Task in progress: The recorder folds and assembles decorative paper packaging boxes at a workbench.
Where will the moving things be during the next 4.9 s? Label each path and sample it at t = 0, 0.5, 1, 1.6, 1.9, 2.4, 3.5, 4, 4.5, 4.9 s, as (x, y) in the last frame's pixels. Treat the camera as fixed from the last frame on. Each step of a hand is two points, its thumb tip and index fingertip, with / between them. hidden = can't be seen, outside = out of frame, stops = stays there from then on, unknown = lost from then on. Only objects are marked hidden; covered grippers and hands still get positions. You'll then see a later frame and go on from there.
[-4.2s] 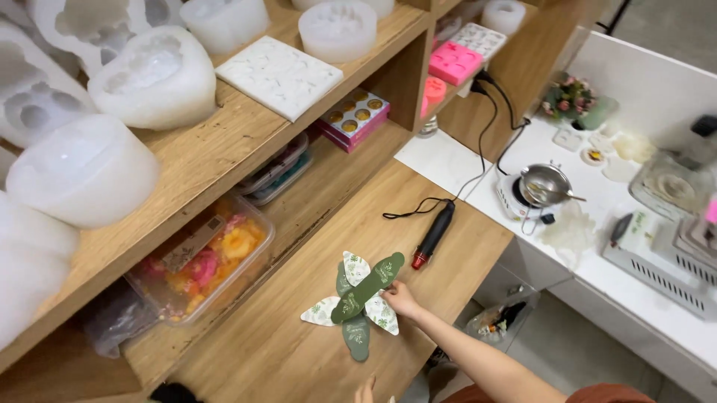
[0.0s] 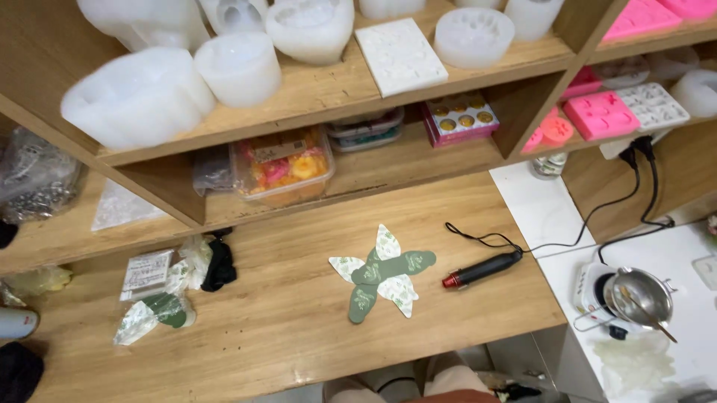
green and leaf-print paper box template: (392, 268) (392, 268) (392, 268) (392, 268) (390, 238) (370, 236) (503, 293) (533, 318) (519, 263) (508, 283)

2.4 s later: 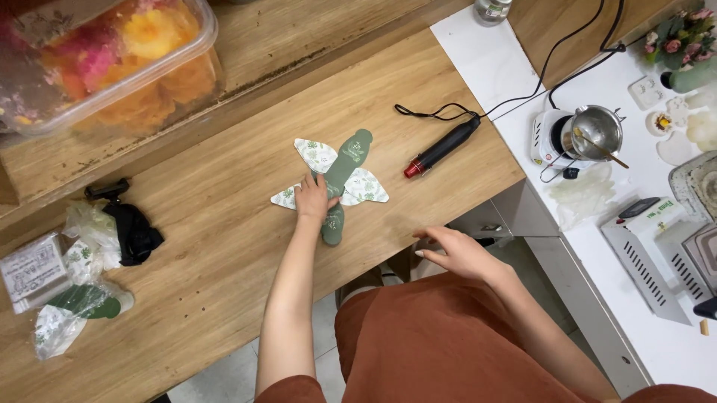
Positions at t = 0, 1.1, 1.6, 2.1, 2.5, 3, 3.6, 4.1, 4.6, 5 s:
green and leaf-print paper box template: (339, 171) (573, 191) (653, 213) (571, 142) (571, 172) (640, 263) (703, 291) (693, 253) (669, 224) (653, 228)
left hand: (340, 200)/(317, 176) (494, 241)/(463, 174) (500, 256)/(473, 181) outside (626, 315)/(504, 243) (503, 182)/(442, 159) (427, 173)/(445, 159) (471, 176)/(441, 159) (490, 175)/(450, 149) (490, 176)/(450, 148)
right hand: (421, 255)/(416, 237) (584, 155)/(552, 129) (571, 155)/(550, 153) (602, 107)/(575, 102) (604, 139)/(581, 132) (505, 179)/(481, 174) (563, 146)/(588, 104) (521, 171)/(516, 131) (519, 159)/(520, 115) (512, 165)/(519, 138)

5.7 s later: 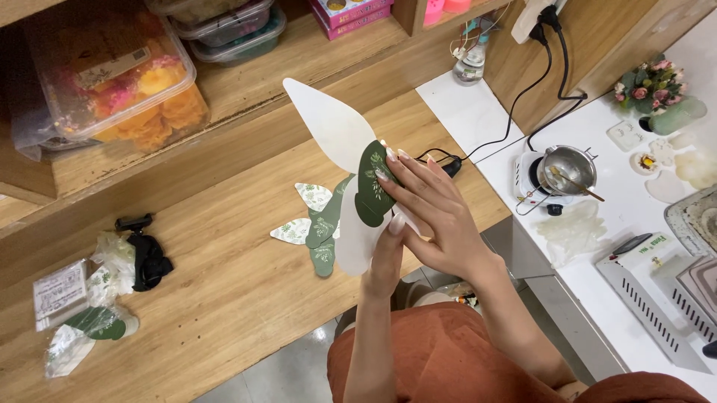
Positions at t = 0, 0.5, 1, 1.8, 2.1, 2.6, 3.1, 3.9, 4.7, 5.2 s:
green and leaf-print paper box template: (375, 188) (373, 194) (393, 196) (411, 192) (421, 189) (416, 184) (424, 205) (398, 202) (384, 212) (409, 221)
left hand: (395, 221)/(383, 181) (362, 213)/(354, 175) (380, 196)/(361, 169) (393, 196)/(402, 183) (400, 198)/(423, 186) (398, 190)/(412, 184) (408, 214)/(415, 207) (373, 188)/(396, 181) (361, 189)/(398, 179) (385, 201)/(382, 171)
right hand: (400, 218)/(382, 177) (410, 204)/(422, 158) (438, 212)/(429, 186) (429, 219)/(433, 205) (432, 201)/(460, 178) (438, 189)/(507, 146) (477, 182)/(478, 148) (433, 202)/(429, 185) (411, 237)/(396, 207) (439, 197)/(431, 190)

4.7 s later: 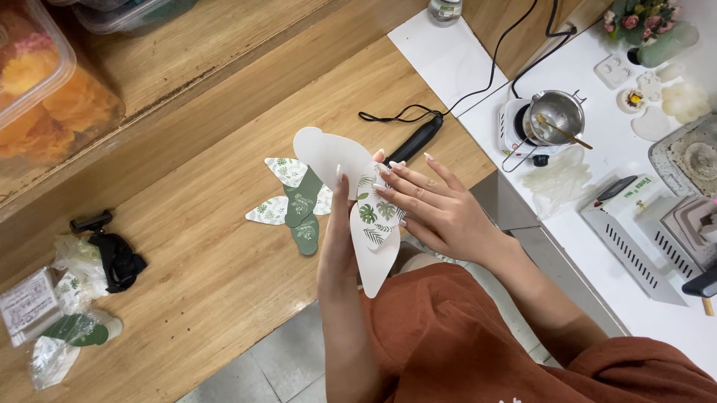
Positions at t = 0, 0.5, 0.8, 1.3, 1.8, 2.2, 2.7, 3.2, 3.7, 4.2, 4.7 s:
green and leaf-print paper box template: (367, 196) (396, 202) (399, 200) (366, 186) (368, 186) (378, 182) (392, 179) (381, 186) (386, 214) (318, 195) (369, 196)
left hand: (339, 174)/(380, 155) (368, 184)/(361, 147) (361, 176)/(369, 154) (373, 196)/(377, 141) (373, 186)/(380, 139) (381, 186)/(376, 139) (393, 180)/(373, 139) (390, 216)/(360, 144) (320, 185)/(342, 165) (238, 217)/(246, 186) (293, 236)/(294, 212)
right hand: (399, 219)/(380, 190) (427, 172)/(417, 164) (432, 156)/(430, 142) (401, 181)/(394, 179) (403, 164)/(389, 186) (412, 150)/(399, 174) (408, 156)/(387, 147) (383, 154)/(375, 168) (328, 167)/(335, 153) (443, 136)/(413, 138) (411, 149)/(401, 132)

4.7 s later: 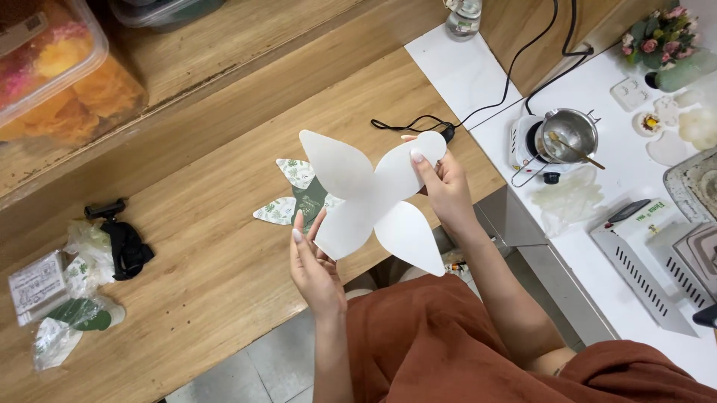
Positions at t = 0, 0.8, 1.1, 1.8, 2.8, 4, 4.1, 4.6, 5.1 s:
green and leaf-print paper box template: (373, 199) (382, 261) (389, 277) (399, 267) (396, 265) (404, 262) (398, 261) stops
left hand: (296, 234)/(299, 212) (311, 191)/(327, 182) (360, 210)/(368, 191) (368, 204)/(371, 184) (366, 200)/(372, 206) (384, 220)/(384, 203) (388, 227)/(386, 197) (373, 201)/(378, 199) (366, 199)/(378, 204)
right hand: (416, 156)/(407, 138) (395, 193)/(374, 181) (381, 210)/(369, 195) (391, 199)/(379, 190) (397, 206)/(390, 203) (391, 202)/(394, 180) (395, 197)/(395, 180) (395, 199)/(390, 191) (387, 207)/(381, 193)

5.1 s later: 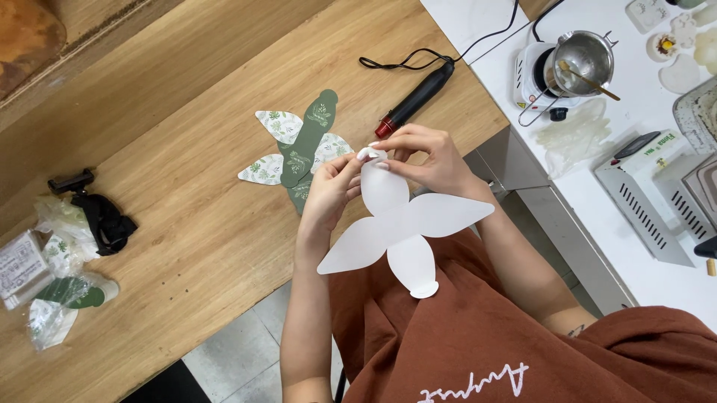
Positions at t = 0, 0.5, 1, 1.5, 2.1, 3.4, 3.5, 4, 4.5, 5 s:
green and leaf-print paper box template: (398, 225) (399, 230) (390, 230) (388, 234) (388, 233) (348, 225) (331, 213) (323, 185) (346, 152) (368, 164)
small green paper cutout scrap: hidden hidden hidden hidden hidden (383, 154) (385, 169) (381, 175) hidden hidden
left hand: (359, 154)/(372, 158) (362, 160)/(373, 166) (375, 176)/(369, 149) (379, 183)/(376, 161) (380, 184)/(375, 165) (327, 183)/(322, 176) (294, 177)/(291, 170) (271, 164)/(262, 161) (299, 167)/(270, 149) (322, 178)/(262, 143)
right hand: (383, 162)/(375, 146) (382, 164)/(377, 153) (381, 166)/(384, 162) (379, 173)/(381, 168) (378, 173)/(380, 168) (384, 154)/(384, 151) (386, 169)/(386, 165) (390, 158)/(393, 158) (400, 133)/(392, 128) (403, 112)/(399, 100)

